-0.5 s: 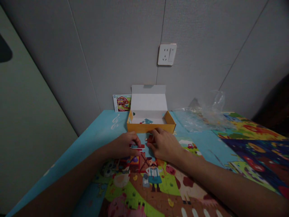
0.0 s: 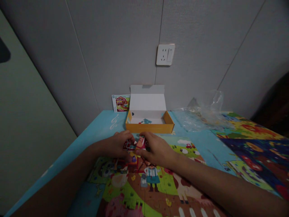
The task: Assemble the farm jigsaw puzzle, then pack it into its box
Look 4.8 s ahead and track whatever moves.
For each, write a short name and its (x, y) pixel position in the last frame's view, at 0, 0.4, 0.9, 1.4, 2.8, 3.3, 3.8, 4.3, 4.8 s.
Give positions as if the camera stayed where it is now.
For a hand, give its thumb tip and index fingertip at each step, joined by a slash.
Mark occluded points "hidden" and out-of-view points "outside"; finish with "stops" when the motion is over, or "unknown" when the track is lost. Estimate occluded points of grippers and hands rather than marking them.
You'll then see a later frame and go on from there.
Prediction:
bunch of red barn puzzle pieces: (139, 143) (137, 143) (146, 136) (139, 156) (161, 119) stops
left hand: (130, 161)/(133, 145) (132, 159)/(133, 142) (127, 157)/(124, 150) (121, 172)/(131, 154) (145, 196)/(157, 166) (144, 198)/(158, 170) (143, 182)/(153, 160) (143, 182)/(152, 163) (147, 159)/(148, 144)
right hand: (138, 151)/(140, 137) (141, 149)/(138, 136) (144, 138)/(147, 131) (134, 172)/(133, 148) (157, 121)/(161, 104) (176, 163)/(170, 147) (169, 166)/(159, 139) (163, 147)/(161, 139) (162, 137)/(161, 134)

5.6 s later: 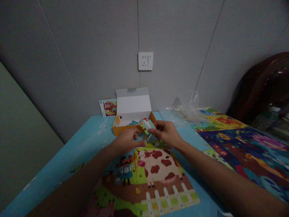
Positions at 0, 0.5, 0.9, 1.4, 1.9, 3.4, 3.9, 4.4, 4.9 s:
bunch of green and cow puzzle pieces: (147, 126) (136, 125) (140, 139) (131, 131) (139, 137) (141, 141) (139, 141) (137, 135) (139, 138)
left hand: (145, 146)/(141, 137) (133, 130)/(132, 133) (139, 140)/(138, 141) (132, 130)/(129, 130) (138, 136)/(138, 137) (143, 143)/(143, 143) (141, 144)/(141, 142) (139, 140)/(139, 134) (138, 142)/(139, 137)
right hand: (149, 131)/(152, 134) (143, 143)/(141, 136) (142, 135)/(144, 134) (141, 153)/(138, 139) (140, 139)/(144, 141) (145, 139)/(147, 141) (160, 154)/(158, 144) (147, 152)/(149, 140) (153, 161)/(151, 152)

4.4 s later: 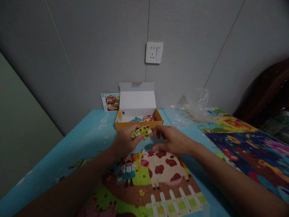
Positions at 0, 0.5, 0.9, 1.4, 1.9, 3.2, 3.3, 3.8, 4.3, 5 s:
bunch of green and cow puzzle pieces: (142, 132) (143, 135) (144, 139) (144, 141) (138, 136) (135, 129) (135, 134) (139, 134) (143, 134) (153, 118)
left hand: (143, 137)/(143, 131) (142, 139)/(143, 134) (143, 143)/(144, 137) (141, 148)/(147, 136) (139, 137)/(139, 131) (134, 127)/(135, 125) (134, 126)/(135, 125) (137, 120)/(142, 127) (143, 128)/(146, 127) (140, 129)/(138, 125)
right hand: (152, 150)/(155, 138) (159, 161)/(157, 151) (157, 155)/(153, 150) (148, 144)/(151, 139) (145, 169)/(148, 150) (132, 160)/(135, 152) (136, 147)/(140, 141) (143, 131)/(149, 137) (143, 131)/(148, 133) (161, 114)/(158, 119)

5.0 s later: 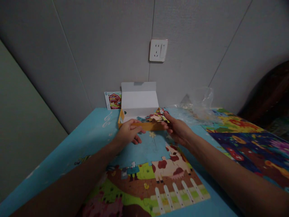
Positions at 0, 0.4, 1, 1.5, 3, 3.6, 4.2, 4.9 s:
farm jigsaw puzzle: (141, 187) (141, 187) (141, 187) (141, 187) (141, 187) (141, 187) (142, 192) (146, 174)
bunch of green and cow puzzle pieces: (157, 116) (158, 116) (151, 119) stops
bunch of puzzle pieces with tractor piece: hidden hidden (171, 142) (174, 148) (152, 143) (145, 131) (136, 121) (137, 123)
left hand: (143, 127)/(141, 124) (146, 129)/(143, 126) (146, 129)/(143, 125) (147, 131)/(145, 125) (155, 148)/(151, 146) (147, 131)/(145, 132) (140, 121)/(138, 121) (142, 122)/(141, 123)
right hand: (165, 113)/(162, 118) (162, 118)/(160, 121) (174, 143)/(173, 132) (178, 157)/(171, 143) (149, 143)/(152, 140) (162, 186)/(164, 164) outside/(139, 172) (157, 181)/(153, 156)

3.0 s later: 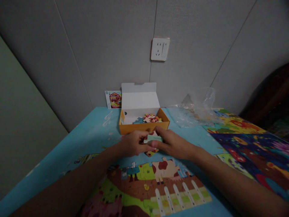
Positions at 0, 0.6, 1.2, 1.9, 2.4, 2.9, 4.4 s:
farm jigsaw puzzle: (141, 187) (141, 187) (142, 193) (146, 174) (144, 169) (117, 170) (117, 170)
bunch of puzzle pieces with tractor piece: (153, 143) (145, 130) (136, 120) (138, 123) (144, 129) (145, 134) (149, 134)
left hand: (155, 148)/(151, 146) (148, 130)/(145, 131) (140, 120)/(138, 120) (142, 122)/(141, 122) (147, 129)/(142, 133) (148, 137)/(145, 141) (146, 132)/(143, 140)
right hand: (150, 143)/(152, 139) (162, 186)/(164, 164) outside/(139, 172) (157, 181)/(153, 156) (154, 164)/(149, 151) (156, 150)/(148, 143) (151, 139)/(156, 139)

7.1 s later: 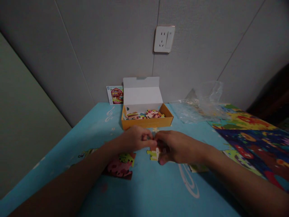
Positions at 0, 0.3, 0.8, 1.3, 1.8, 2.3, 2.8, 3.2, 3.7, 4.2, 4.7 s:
farm jigsaw puzzle: (121, 165) (121, 165) (121, 165) (121, 165) (121, 165) (121, 165) (121, 165) (121, 165) (121, 165) (114, 169) (113, 169)
white fence puzzle pieces: (155, 153) (158, 143) (158, 142) (154, 134) (154, 134) (141, 113) hidden hidden hidden hidden hidden
fence corner puzzle pieces: (198, 167) (198, 167) (198, 167) (198, 167) (198, 167) (198, 167) (196, 166) (196, 168) (159, 149) (154, 146) (147, 146)
left hand: (155, 141)/(153, 141) (155, 154)/(156, 138) (155, 150)/(149, 137) (149, 134)/(148, 129) (151, 137)/(154, 131) (141, 114)/(139, 111) (145, 119)/(144, 115) (153, 147)/(156, 133) (146, 134)/(150, 131) (120, 166)/(126, 149) (140, 146)/(141, 139)
right hand: (161, 162)/(159, 148) (165, 155)/(163, 134) (169, 153)/(169, 140) (168, 153)/(169, 141) (156, 136)/(160, 137) (184, 155)/(181, 138) (197, 170)/(191, 159) (198, 179)/(187, 162) (156, 151)/(157, 135) (152, 150)/(155, 138) (144, 153)/(148, 146)

